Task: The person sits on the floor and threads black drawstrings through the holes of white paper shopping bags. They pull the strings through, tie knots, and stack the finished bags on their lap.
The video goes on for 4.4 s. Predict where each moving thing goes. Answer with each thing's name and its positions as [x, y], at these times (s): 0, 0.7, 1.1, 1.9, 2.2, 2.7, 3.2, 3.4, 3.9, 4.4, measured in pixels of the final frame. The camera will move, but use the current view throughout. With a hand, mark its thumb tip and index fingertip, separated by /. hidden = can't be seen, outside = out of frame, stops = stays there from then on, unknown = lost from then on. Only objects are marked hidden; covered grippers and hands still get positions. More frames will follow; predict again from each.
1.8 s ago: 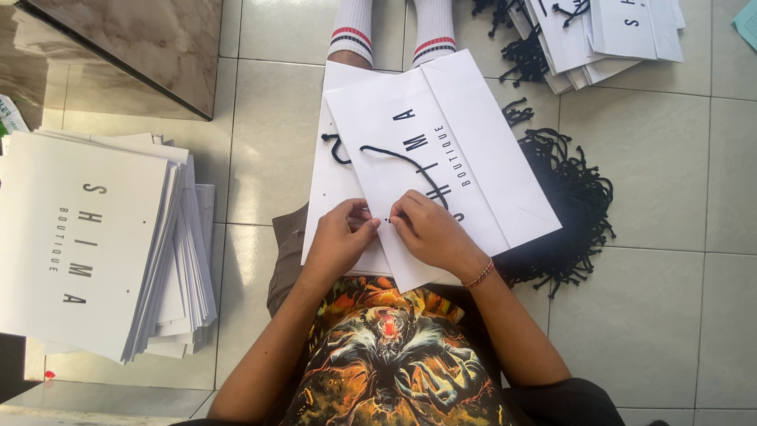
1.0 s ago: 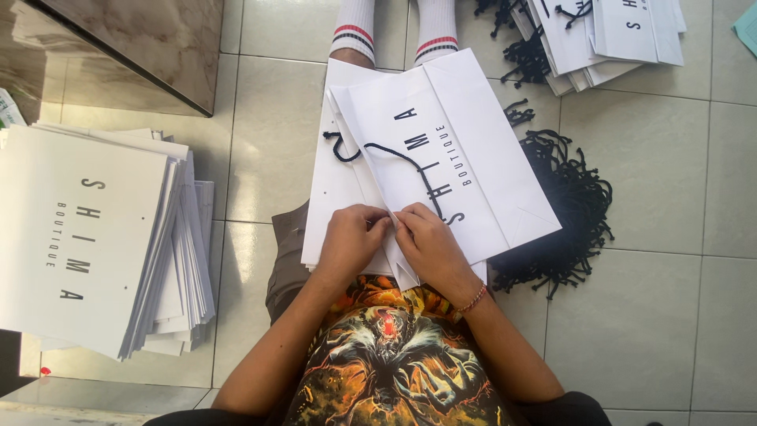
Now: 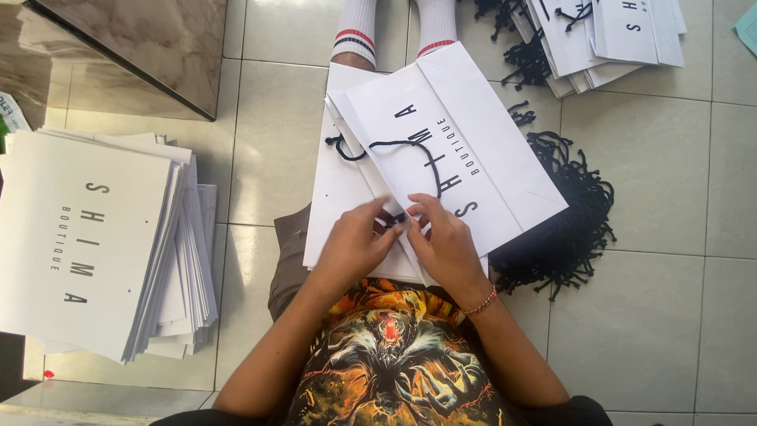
white Shima Boutique paper bag: [445, 161] [438, 166] [437, 166] [437, 166] [437, 166] [437, 166] [438, 177] [435, 182] [439, 181] [442, 174]
black drawstring cord: [428, 156] [381, 208] [402, 219] [380, 200] [383, 205] [386, 211] [365, 217] [351, 167] [323, 156] [339, 140]
left hand: [403, 230]/[389, 199] [358, 206]/[363, 199] [396, 225]/[394, 200] [400, 219]/[406, 218] [408, 238]/[412, 229] [412, 235]/[415, 224] [356, 181]/[347, 163] [351, 175]/[346, 160] [277, 146]/[278, 150] [384, 218]/[385, 211]
right hand: [410, 224]/[411, 199] [395, 235]/[388, 204] [416, 222]/[412, 209] [405, 215]/[409, 217] [425, 221]/[416, 220] [429, 224]/[423, 222] [403, 235]/[393, 217] [403, 247]/[389, 234] [422, 237]/[405, 229] [401, 230]/[402, 225]

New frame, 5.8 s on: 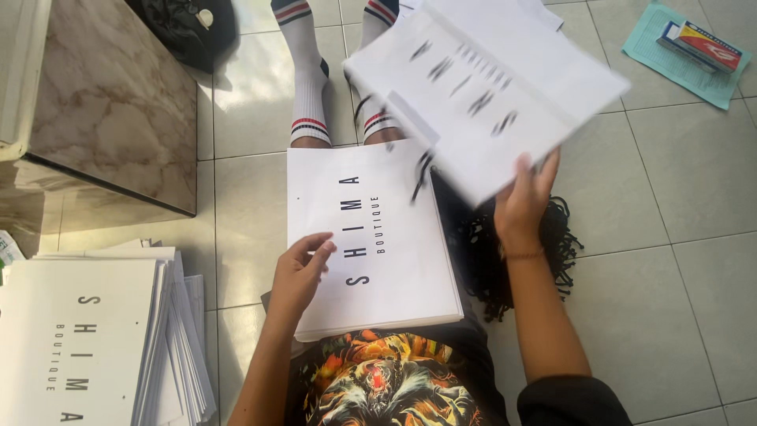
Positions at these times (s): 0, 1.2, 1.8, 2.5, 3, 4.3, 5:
white Shima Boutique paper bag: [485, 92] [504, 48] stops
white Shima Boutique paper bag: [371, 234] [384, 231] [396, 238] stops
black drawstring cord: hidden hidden [443, 213] [406, 220] [397, 222] [396, 220] [381, 231]
left hand: [331, 244]/[330, 236] [339, 251]/[325, 237] [342, 269]/[326, 275] [348, 254]/[345, 244] [327, 263]/[319, 252] [321, 247]/[313, 236] [289, 246]/[291, 245]
right hand: [526, 153]/[558, 133] [478, 205]/[480, 192] [376, 236]/[369, 232] [350, 255]/[346, 246] [328, 259]/[326, 260] [329, 245]/[326, 241] [334, 244]/[328, 234]

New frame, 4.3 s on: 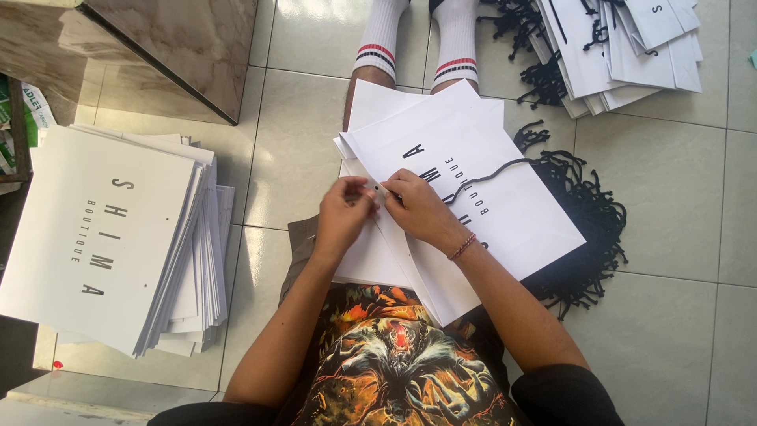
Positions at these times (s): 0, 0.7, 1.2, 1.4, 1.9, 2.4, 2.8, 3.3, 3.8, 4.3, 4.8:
white Shima Boutique paper bag: [459, 201] [462, 201] [460, 202] [460, 202] [460, 202] [460, 202] [460, 202] [460, 202] [438, 192] [456, 191] [456, 191]
black drawstring cord: [461, 187] [445, 195] [418, 186] [408, 187] [398, 182] [400, 182] [396, 188] [376, 190] [474, 163] [415, 190] [422, 185]
left hand: [372, 194]/[365, 180] [346, 186]/[348, 185] [391, 204]/[384, 182] [393, 193]/[389, 179] [405, 198]/[401, 196] [396, 201]/[401, 193] [403, 197]/[403, 188] [376, 200]/[369, 173] [374, 177]/[354, 155] [426, 218]/[422, 198] [407, 210]/[410, 202]
right hand: [383, 194]/[379, 189] [390, 195]/[384, 182] [395, 206]/[389, 184] [417, 184]/[406, 177] [402, 196]/[407, 192] [413, 189]/[407, 189] [413, 187]/[407, 189] [385, 197]/[381, 188] [587, 166]/[593, 149] [421, 217]/[420, 208] [411, 222]/[412, 207]

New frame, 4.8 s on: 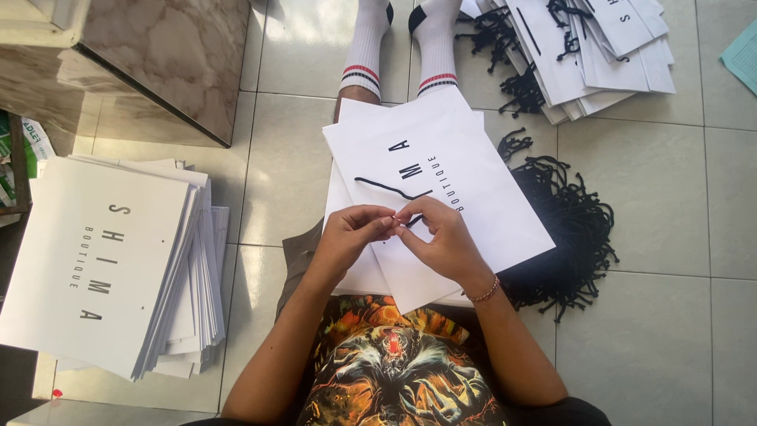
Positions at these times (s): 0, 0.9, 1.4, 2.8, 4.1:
black drawstring cord: [405, 195] [406, 197] [414, 199] [413, 196] [380, 208]
left hand: [392, 220]/[395, 213] [390, 230]/[383, 207] [373, 232]/[362, 219] [393, 242]/[386, 243] [387, 225]/[390, 215]
right hand: [396, 231]/[396, 216] [395, 233]/[392, 227] [390, 240]/[390, 239] [401, 243]/[399, 228] [407, 249]/[394, 241]

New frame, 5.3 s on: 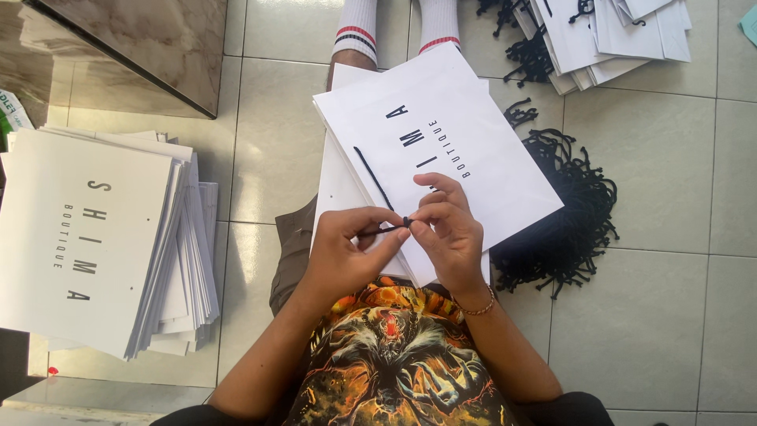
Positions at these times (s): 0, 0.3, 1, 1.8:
white Shima Boutique paper bag: [438, 161] [438, 161] [433, 127] [426, 202]
black drawstring cord: [386, 199] [385, 198] [373, 159] [314, 146]
left hand: [402, 234]/[404, 223] [402, 233]/[406, 220] [375, 186]/[369, 175] [361, 204]/[348, 190]
right hand: [417, 221]/[409, 220] [421, 221]/[413, 219] [546, 126]/[543, 111] [504, 213]/[507, 204]

